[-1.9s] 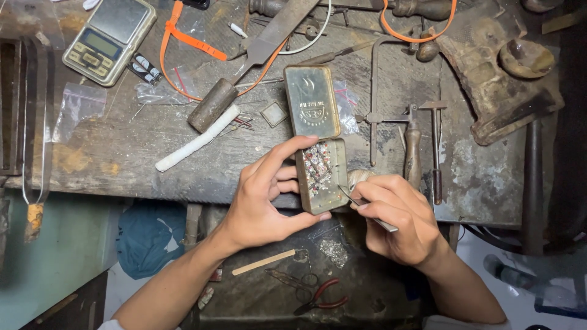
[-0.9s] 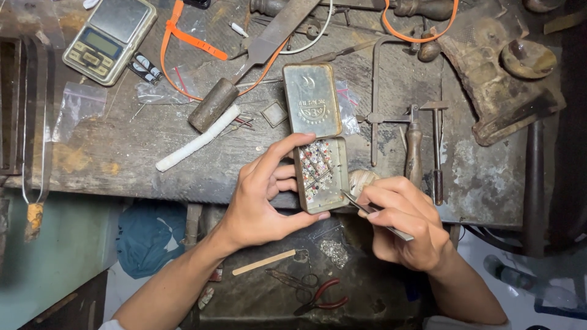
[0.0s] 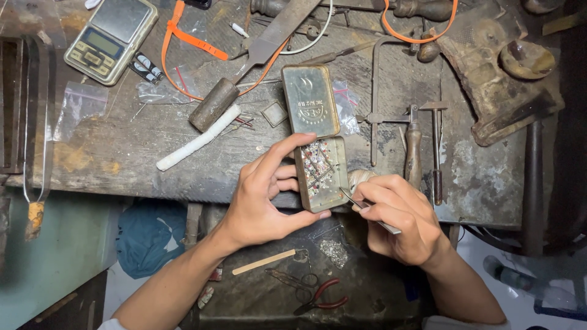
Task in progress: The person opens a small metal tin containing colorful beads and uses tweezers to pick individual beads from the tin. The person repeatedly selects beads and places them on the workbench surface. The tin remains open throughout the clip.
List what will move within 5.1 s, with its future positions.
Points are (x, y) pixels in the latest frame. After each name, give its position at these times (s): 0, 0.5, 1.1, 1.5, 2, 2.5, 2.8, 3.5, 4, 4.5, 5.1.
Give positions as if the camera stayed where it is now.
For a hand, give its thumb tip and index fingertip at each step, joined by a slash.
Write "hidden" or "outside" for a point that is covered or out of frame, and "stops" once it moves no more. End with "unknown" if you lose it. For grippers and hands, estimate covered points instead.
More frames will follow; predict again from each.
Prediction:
small hinged metal tin of beads: (317, 152) (315, 151) (315, 151) (316, 151) (317, 152) (312, 148) (252, 115) (250, 115) (252, 115) stops
metal tweezers: (369, 212) (369, 213) (371, 213) (368, 212) (367, 209) (385, 222) (390, 198) (342, 194) stops
left hand: (328, 218)/(311, 140) (328, 217)/(308, 136) (327, 215)/(308, 135) (327, 215)/(310, 137) (328, 216)/(310, 138) (326, 214)/(306, 135) (295, 169)/(231, 104) (293, 167)/(228, 102) (293, 168)/(231, 102) stops
right hand: (364, 205)/(374, 210) (368, 214)/(373, 214) (371, 209)/(378, 213) (368, 209)/(373, 212) (368, 205)/(371, 210) (376, 237)/(393, 222) (377, 194)/(398, 201) (334, 192)/(342, 193) stops

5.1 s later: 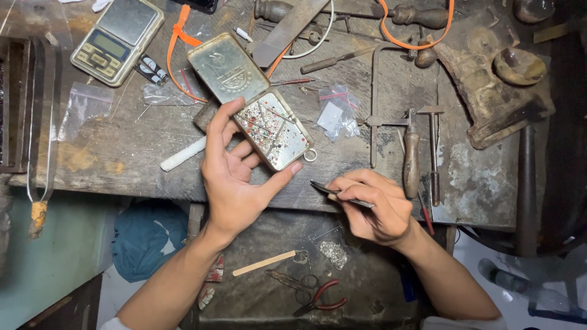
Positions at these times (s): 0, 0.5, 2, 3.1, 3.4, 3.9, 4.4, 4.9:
small hinged metal tin of beads: (261, 116) (262, 117) (314, 149) (317, 152) stops
metal tweezers: (342, 195) (343, 196) (383, 212) (366, 209) (369, 214) (354, 212) (347, 212) (352, 211)
left hand: (299, 167)/(240, 101) (299, 167)/(241, 102) (320, 213)/(303, 139) (321, 215)/(307, 141) stops
right hand: (336, 192)/(344, 195) (335, 193)/(345, 194) (369, 211)/(390, 210) (353, 209)/(370, 204) (356, 212)/(371, 208) (346, 212)/(350, 203) (345, 214)/(340, 202) (349, 206)/(344, 201)

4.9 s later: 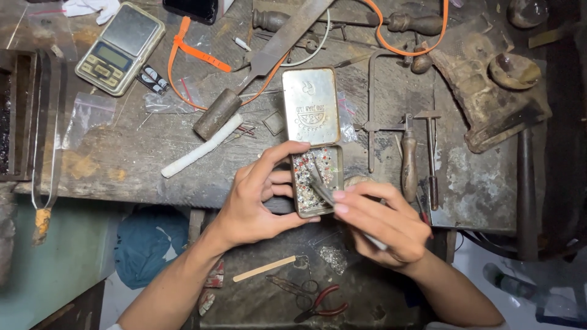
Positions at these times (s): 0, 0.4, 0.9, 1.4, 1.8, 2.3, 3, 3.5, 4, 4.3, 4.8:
small hinged metal tin of beads: (315, 159) (315, 159) (315, 159) (316, 159) (317, 161) (316, 160) (316, 160) (315, 159) (287, 138) (257, 120) (259, 121)
metal tweezers: (348, 215) (346, 213) (346, 211) (357, 216) (352, 210) (358, 214) (359, 213) (351, 213) (371, 223) (344, 209) (341, 209)
left hand: (319, 220)/(306, 148) (321, 221)/(307, 148) (320, 222)/(309, 147) (320, 223)/(307, 147) (320, 224)/(309, 150) (320, 224)/(308, 149) (320, 224)/(308, 148) (319, 225)/(306, 147) (311, 199)/(271, 125) (294, 175)/(236, 110) (296, 177)/(240, 110)
right hand: (345, 211)/(339, 205) (338, 207)/(338, 199) (340, 209)/(338, 199) (343, 213)/(355, 204) (340, 209)/(352, 204) (346, 213)/(358, 207) (345, 209)/(361, 206) (338, 212)/(351, 207) (358, 222)/(378, 222) (333, 209)/(344, 207) (331, 212)/(338, 209)

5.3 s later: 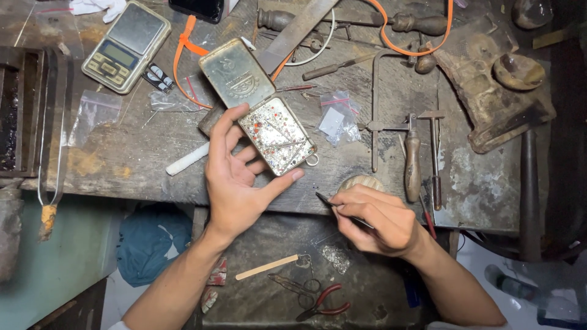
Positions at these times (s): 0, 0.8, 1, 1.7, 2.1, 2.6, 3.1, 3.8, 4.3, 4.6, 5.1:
small hinged metal tin of beads: (265, 119) (266, 120) (267, 120) (269, 122) (286, 151) (209, 162) (144, 140) (127, 129) (118, 122) (135, 124) (136, 120)
metal tweezers: (346, 211) (346, 209) (346, 210) (348, 205) (375, 211) (372, 210) (367, 205) (363, 203) (369, 200) (376, 195) (374, 193)
left hand: (300, 175)/(247, 108) (301, 175)/(248, 108) (301, 175)/(248, 109) (302, 176)/(250, 109) (308, 213)/(272, 141) (235, 217)/(192, 147) (154, 172)/(147, 138) (154, 151)/(132, 156) (143, 155)/(128, 151) (145, 150)/(138, 158) (165, 143)/(165, 130)
right hand: (336, 213)/(342, 210) (336, 212)/(344, 210) (336, 212)/(345, 211) (337, 204)/(349, 203) (354, 203)/(367, 204) (357, 206)/(370, 207) (351, 202)/(365, 203) (348, 200)/(362, 201) (355, 197)/(367, 198) (364, 192)/(376, 192) (361, 191)/(374, 191)

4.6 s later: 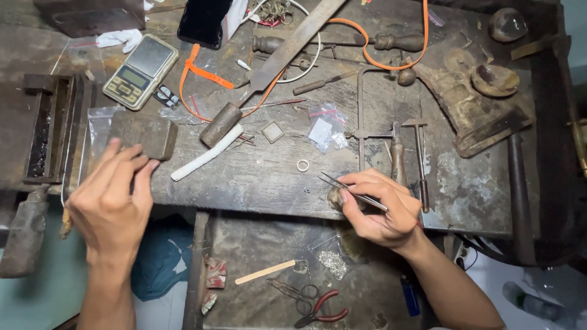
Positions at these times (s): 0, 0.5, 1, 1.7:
left hand: (151, 158)/(145, 164) (169, 152)/(169, 140) (173, 129)/(166, 125) (274, 180)/(275, 162)

